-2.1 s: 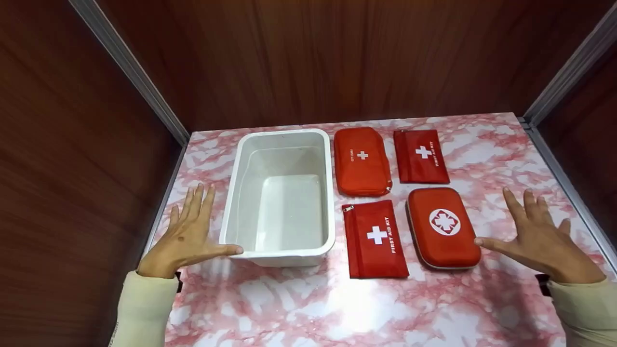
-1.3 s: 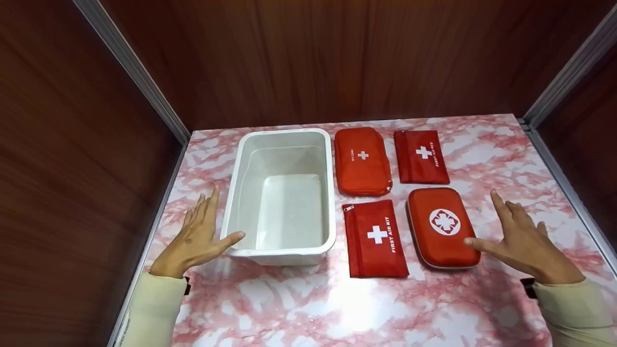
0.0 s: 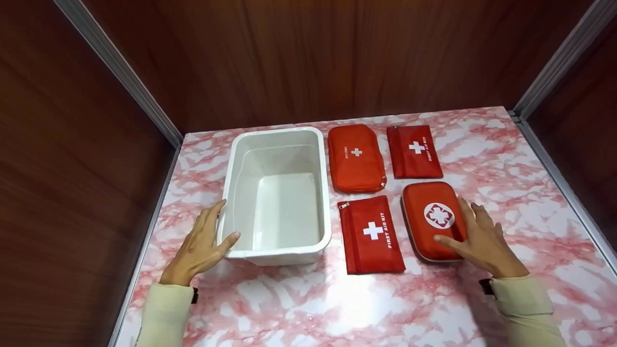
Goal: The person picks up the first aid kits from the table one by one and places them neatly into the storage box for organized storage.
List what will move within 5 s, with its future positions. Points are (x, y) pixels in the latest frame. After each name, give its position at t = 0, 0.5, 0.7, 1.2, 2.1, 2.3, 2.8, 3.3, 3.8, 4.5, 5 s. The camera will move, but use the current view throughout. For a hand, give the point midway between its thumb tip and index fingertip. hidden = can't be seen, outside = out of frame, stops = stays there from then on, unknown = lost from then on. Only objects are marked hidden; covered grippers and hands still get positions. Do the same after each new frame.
red hard-shell first aid case with round white emblem: (437, 221) (437, 221) (437, 221) (437, 221) (433, 219) (431, 218) (430, 218) (429, 218) (425, 205) (407, 191) (388, 180)
right hand: (451, 214) (450, 215) (449, 216) (447, 217) (448, 216) (446, 214) (450, 209) (451, 207) (450, 197) (431, 185) (413, 172)

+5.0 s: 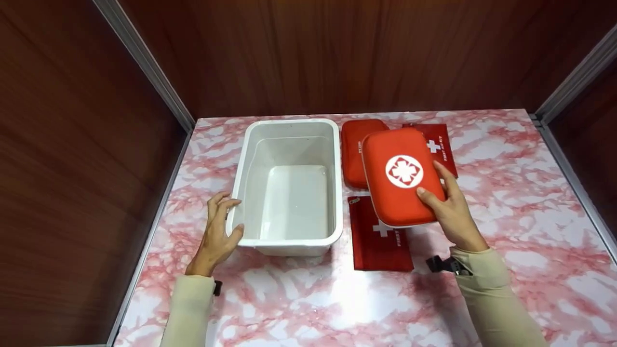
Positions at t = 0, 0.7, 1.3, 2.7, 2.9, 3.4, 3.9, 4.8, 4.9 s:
red hard-shell first aid case with round white emblem: (404, 177) (376, 167) (355, 162) (305, 173) (300, 175) (292, 180) (293, 185) (293, 199) (293, 199)
right hand: (430, 171) (407, 163) (385, 157) (332, 161) (323, 165) (312, 170) (308, 173) (321, 176) (324, 176)

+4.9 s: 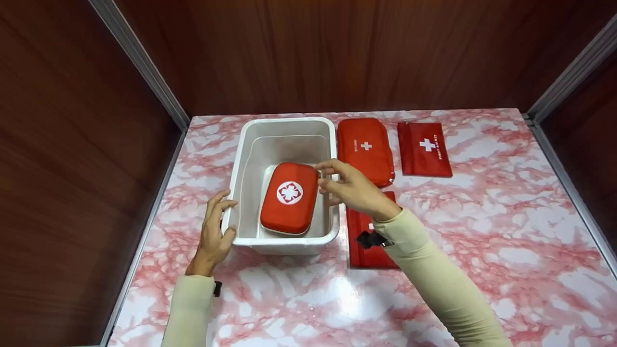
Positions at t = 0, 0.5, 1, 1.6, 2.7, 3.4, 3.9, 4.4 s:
right hand: (321, 174) (340, 173) (355, 178) (366, 186) (393, 203) (394, 213) (389, 222) (387, 224)

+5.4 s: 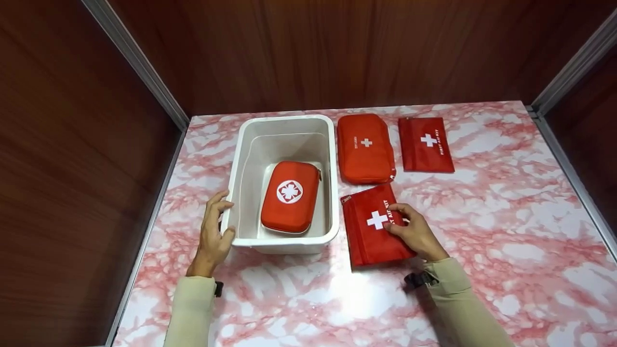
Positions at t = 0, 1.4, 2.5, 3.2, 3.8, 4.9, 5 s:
flat red FIRST AID KIT zip pouch: (376, 226) (383, 195) (385, 177) (371, 170) (349, 173) (316, 178) (314, 178)
right hand: (391, 213) (400, 185) (401, 166) (389, 158) (368, 158) (332, 163) (330, 163)

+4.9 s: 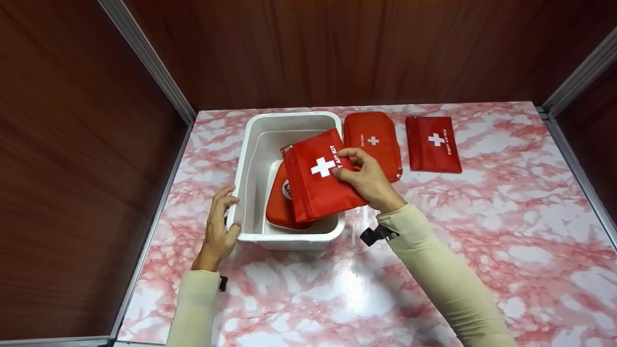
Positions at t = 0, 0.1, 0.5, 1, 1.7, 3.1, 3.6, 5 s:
flat red FIRST AID KIT zip pouch: (323, 175) (321, 175) (315, 176) (309, 174) (300, 202) stops
right hand: (340, 160) (337, 161) (330, 161) (323, 159) (332, 154) (372, 145) (385, 147) (402, 161)

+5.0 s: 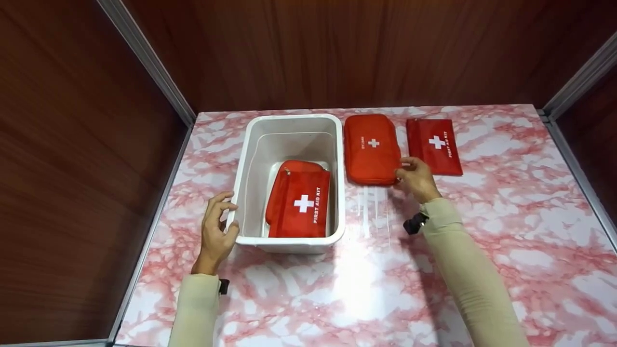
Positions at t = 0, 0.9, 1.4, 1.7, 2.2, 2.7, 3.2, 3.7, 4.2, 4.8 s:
right hand: (403, 163) (403, 167) (400, 168) (401, 166) (404, 164) (409, 163) (397, 167) (399, 158) (401, 153) (404, 150)

